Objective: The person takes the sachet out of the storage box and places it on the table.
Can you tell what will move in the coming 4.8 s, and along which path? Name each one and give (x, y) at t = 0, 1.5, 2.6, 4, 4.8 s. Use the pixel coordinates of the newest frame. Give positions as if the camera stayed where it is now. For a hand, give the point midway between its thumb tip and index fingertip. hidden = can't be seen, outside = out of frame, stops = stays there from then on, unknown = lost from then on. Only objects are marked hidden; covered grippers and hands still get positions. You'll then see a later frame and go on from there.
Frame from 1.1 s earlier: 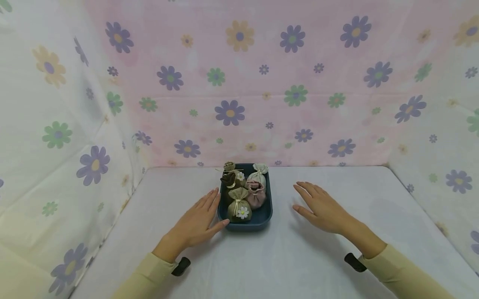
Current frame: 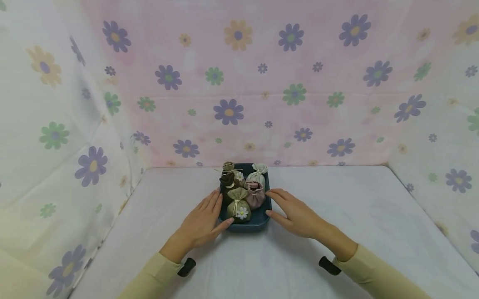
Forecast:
olive sachet with white daisy: (239, 207) (236, 207) (236, 210) (259, 197) (282, 189)
right hand: (260, 202) (235, 204) (232, 209) (255, 188) (279, 180)

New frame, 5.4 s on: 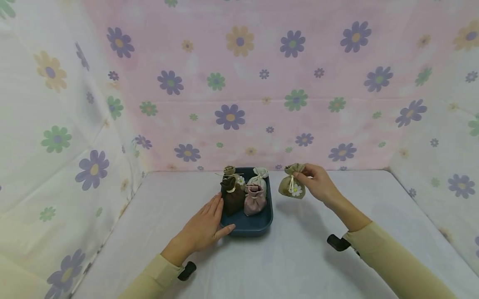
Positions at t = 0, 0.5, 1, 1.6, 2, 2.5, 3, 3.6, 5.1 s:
right hand: (289, 174) (288, 167) (288, 167) (287, 168) (288, 169) (295, 172) (300, 179) (293, 184) (261, 191)

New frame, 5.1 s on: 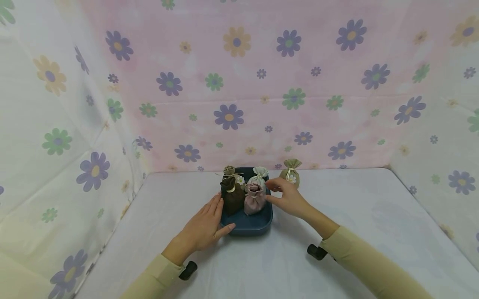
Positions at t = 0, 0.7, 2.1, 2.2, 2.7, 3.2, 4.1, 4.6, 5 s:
pink sachet: (254, 200) (253, 200) (251, 199) (252, 198) (258, 193) (272, 188) (305, 183) (314, 176) (313, 173)
right hand: (260, 190) (250, 196) (249, 193) (249, 191) (256, 186) (271, 180) (303, 177) (314, 172) (314, 168)

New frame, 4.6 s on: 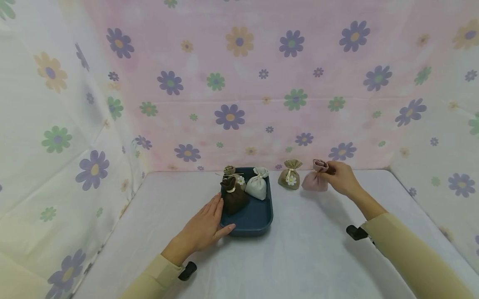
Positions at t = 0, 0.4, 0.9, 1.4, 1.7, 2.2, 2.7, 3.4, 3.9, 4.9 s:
right hand: (315, 173) (315, 169) (311, 166) (308, 170) (309, 169) (313, 173) (308, 179) (291, 185) (277, 189) (255, 194)

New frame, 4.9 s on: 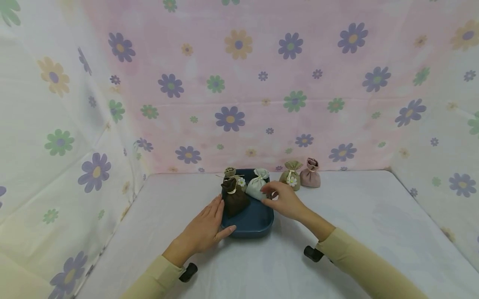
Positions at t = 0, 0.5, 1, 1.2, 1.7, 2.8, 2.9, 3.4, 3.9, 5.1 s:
dark brown sachet: (237, 200) (237, 200) (237, 200) (237, 200) (235, 201) (236, 200) (237, 200) (244, 195) (258, 193) (305, 189)
right hand: (256, 196) (242, 193) (234, 191) (233, 191) (230, 192) (233, 191) (234, 190) (241, 186) (255, 185) (308, 179)

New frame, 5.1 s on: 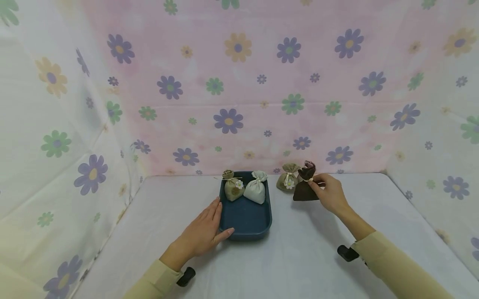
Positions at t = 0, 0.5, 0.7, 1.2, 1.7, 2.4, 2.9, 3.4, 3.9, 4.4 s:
right hand: (306, 181) (311, 181) (309, 181) (307, 184) (311, 185) (303, 188) (287, 186) (271, 180) (261, 176) (253, 177)

